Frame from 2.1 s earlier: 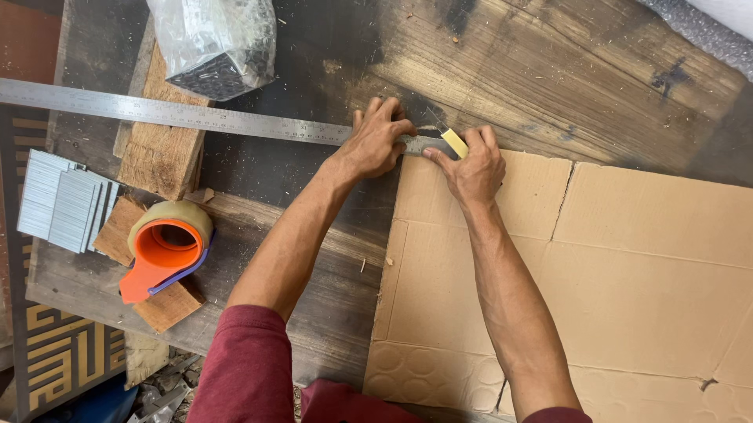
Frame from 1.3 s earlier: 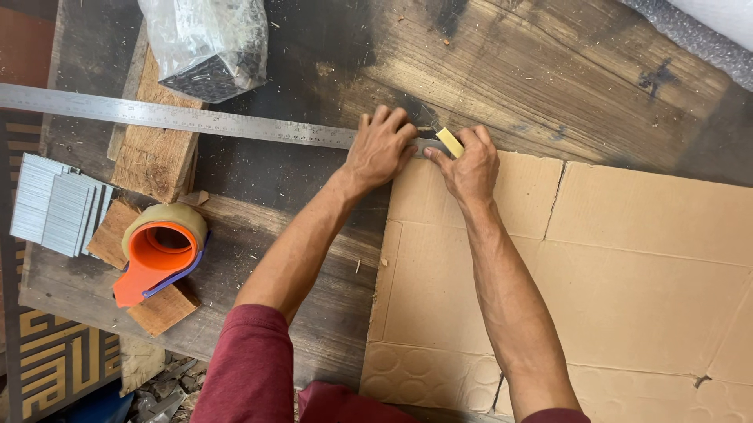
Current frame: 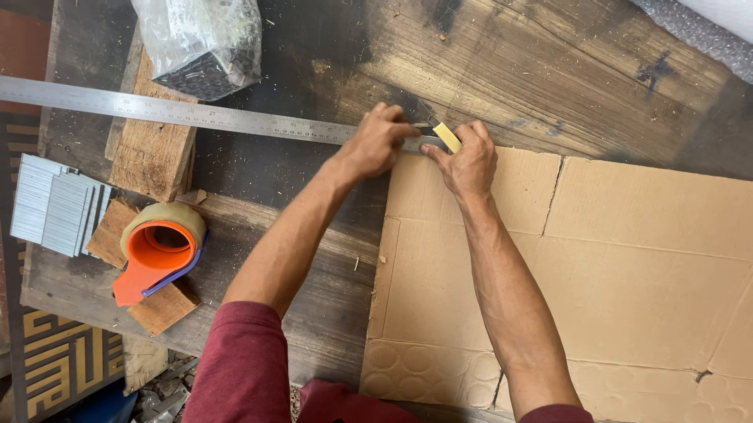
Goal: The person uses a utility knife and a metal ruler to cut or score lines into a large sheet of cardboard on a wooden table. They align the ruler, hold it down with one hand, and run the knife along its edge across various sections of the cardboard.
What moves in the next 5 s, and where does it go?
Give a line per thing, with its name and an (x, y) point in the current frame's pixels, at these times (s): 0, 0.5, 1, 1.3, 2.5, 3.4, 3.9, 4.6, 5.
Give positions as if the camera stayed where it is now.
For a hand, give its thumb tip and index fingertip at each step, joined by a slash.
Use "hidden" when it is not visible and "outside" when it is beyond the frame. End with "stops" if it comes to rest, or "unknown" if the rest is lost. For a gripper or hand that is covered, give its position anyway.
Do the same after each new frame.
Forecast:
long metal ruler: (136, 107) (143, 108) (136, 110) (128, 107) (125, 108) (120, 107) (121, 107) (116, 105) (98, 108)
yellow and black utility knife: (449, 140) (454, 134) (468, 174) (456, 186) (448, 191) (446, 192) (446, 196) (443, 204) (490, 202)
left hand: (399, 136)/(416, 141) (442, 186)/(421, 144) (451, 209)/(440, 150) (425, 193)/(444, 151) (417, 191)/(438, 151) (432, 193)/(435, 151) (438, 190)/(436, 150) (425, 186)/(437, 150) (418, 170)/(425, 143)
right hand: (423, 148)/(452, 147) (435, 152)/(456, 133) (466, 183)/(470, 164) (457, 198)/(459, 171) (444, 201)/(451, 173) (441, 205)/(447, 176) (440, 214)/(445, 186) (439, 220)/(444, 191) (482, 214)/(496, 198)

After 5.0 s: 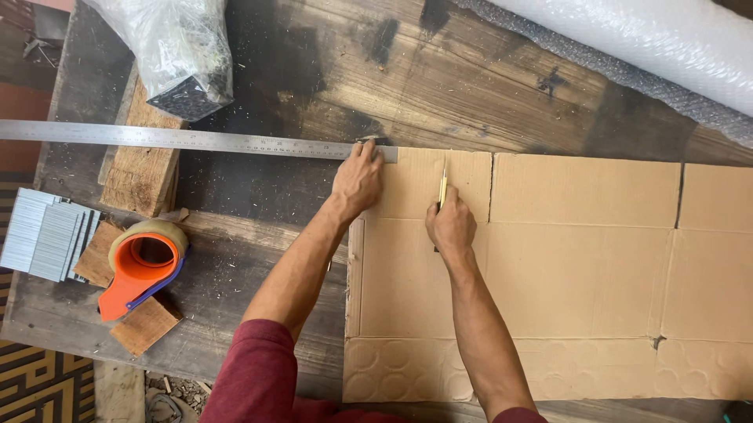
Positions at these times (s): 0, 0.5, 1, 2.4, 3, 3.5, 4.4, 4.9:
long metal ruler: (96, 134) (91, 132) (98, 135) (275, 146) (283, 142) (288, 146) stops
yellow and black utility knife: (442, 197) (405, 239) stops
left hand: (377, 175)/(380, 153) (353, 162)/(371, 154) (355, 152)/(364, 137) (372, 156)/(377, 144) (376, 157)/(377, 148) stops
right hand: (434, 206)/(445, 192) (402, 215)/(412, 196) (397, 162)/(398, 146) (421, 158)/(423, 148) (424, 154)/(427, 146) (431, 156)/(435, 148) stops

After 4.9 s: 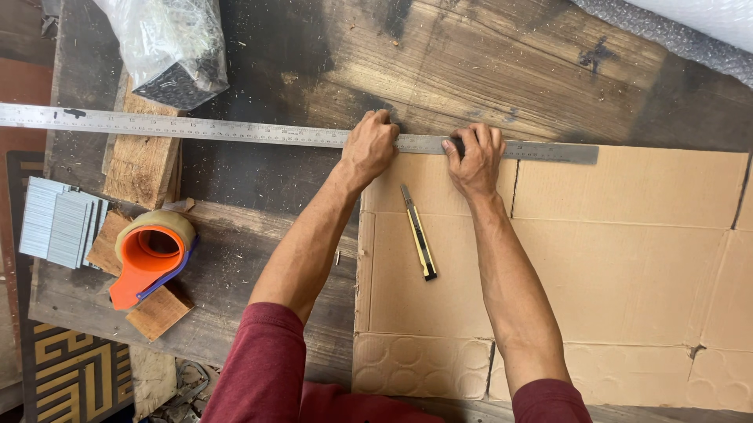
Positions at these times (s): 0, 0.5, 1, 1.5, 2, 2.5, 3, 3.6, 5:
long metal ruler: (296, 136) (298, 137) (297, 137) (297, 138) (296, 137) (290, 137) (278, 139) (276, 142) (315, 146)
yellow and black utility knife: (419, 234) (419, 234) (419, 234) (419, 234) (419, 234) (419, 234) (430, 228) (543, 174) (574, 171)
left hand: (393, 149)/(392, 140) (391, 144)/(394, 141) (391, 147)/(394, 141) (390, 136)/(396, 139) (412, 150)/(416, 147) (447, 183)/(442, 154) (443, 179)/(439, 152) (465, 183)/(442, 154) (564, 208)/(563, 167)
right hand: (444, 141)/(454, 137) (446, 139)/(453, 138) (447, 139)/(454, 140) (446, 140)/(455, 140) (445, 141)/(455, 139) (450, 144)/(458, 141) (425, 238)/(437, 229) (538, 182)/(546, 172) (575, 167)/(573, 164)

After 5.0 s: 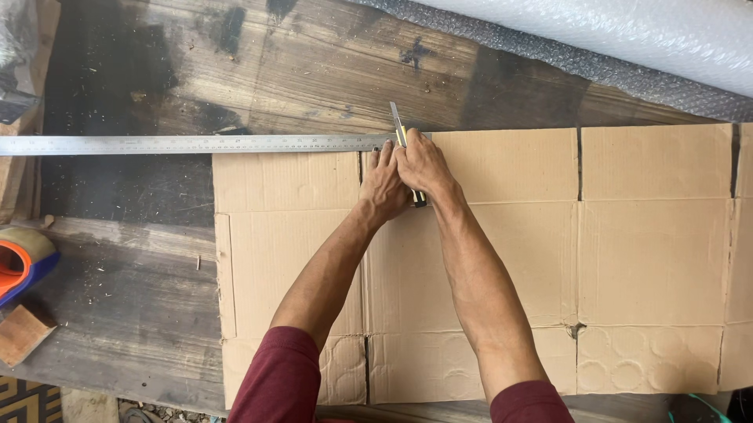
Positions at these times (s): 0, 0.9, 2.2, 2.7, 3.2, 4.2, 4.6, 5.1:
long metal ruler: (132, 146) (158, 146) (159, 148) (159, 148) (154, 150) (149, 146) (199, 151) (273, 146)
yellow and black utility knife: (407, 156) (442, 170) (438, 182) (439, 183) (464, 170) (478, 156) (488, 161) (508, 144)
left hand: (414, 194)/(409, 156) (435, 186)/(417, 146) (428, 178)/(417, 148) (429, 177)/(417, 147) (430, 177)/(417, 146) (382, 146)/(368, 133) (452, 157)/(441, 138) (403, 154)/(389, 138)
right hand: (400, 150)/(406, 150) (438, 177)/(440, 156) (439, 198)/(436, 170) (438, 200)/(436, 174) (460, 178)/(466, 164) (455, 161)/(480, 140) (476, 161)/(491, 132) (501, 150)/(509, 125)

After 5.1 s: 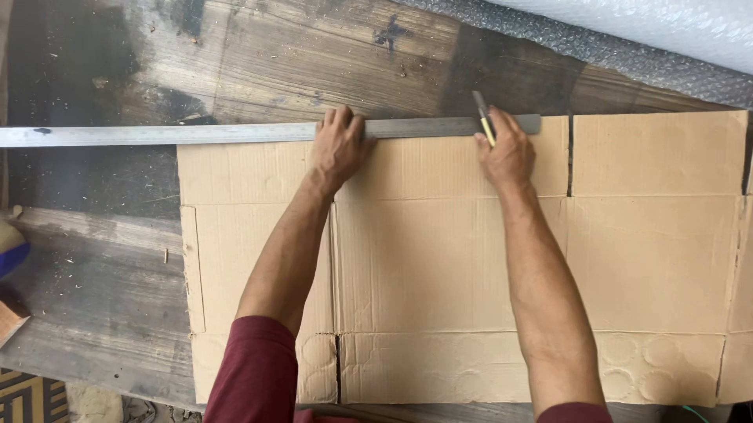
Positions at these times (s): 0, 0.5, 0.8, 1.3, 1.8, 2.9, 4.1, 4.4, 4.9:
long metal ruler: (233, 133) (267, 134) (253, 134) (233, 126) (193, 132) (173, 134) (172, 120) (173, 117) (166, 122)
yellow and black utility knife: (488, 132) (458, 137) (462, 137) (468, 137) (462, 137) (461, 135) (466, 134) stops
left hand: (376, 142)/(361, 125) (397, 140)/(382, 128) (379, 138)/(362, 126) (367, 131)/(352, 116) (326, 138)/(316, 119) (397, 162)/(380, 130) (335, 117)/(321, 101) (313, 97)/(314, 96) (337, 125)/(323, 103)
right hand: (481, 138)/(488, 111) (448, 142)/(457, 117) (447, 139)/(463, 113) (457, 137)/(464, 109) (452, 141)/(456, 121) (448, 139)/(452, 122) (454, 136)/(469, 114) (457, 134)/(471, 116) (458, 131)/(472, 115)

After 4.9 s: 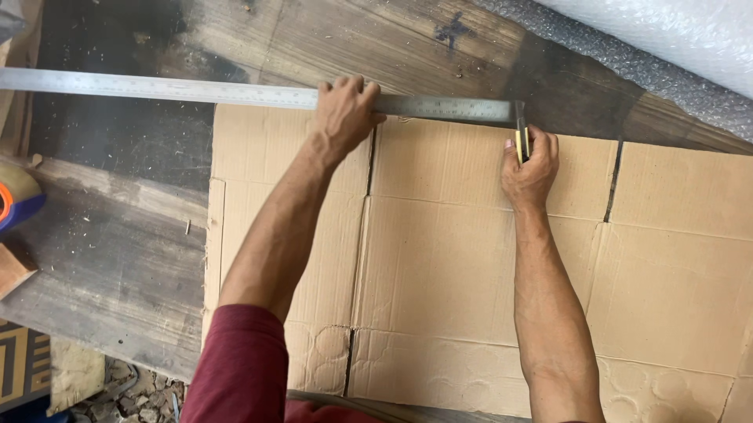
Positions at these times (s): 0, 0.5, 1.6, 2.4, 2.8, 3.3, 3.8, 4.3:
long metal ruler: (212, 92) (212, 102) (246, 111) (241, 110) stops
yellow and black utility knife: (522, 145) (515, 145) (507, 147) (503, 147) (498, 147) stops
left hand: (384, 118)/(373, 93) (403, 136)/(404, 108) (416, 136)/(408, 127) (414, 134)/(419, 128) (430, 132)/(435, 128) stops
right hand: (509, 142)/(527, 128) (502, 146)/(516, 125) (493, 145)/(506, 127) (489, 143)/(502, 128) (485, 142)/(498, 126) (479, 142)/(493, 125) stops

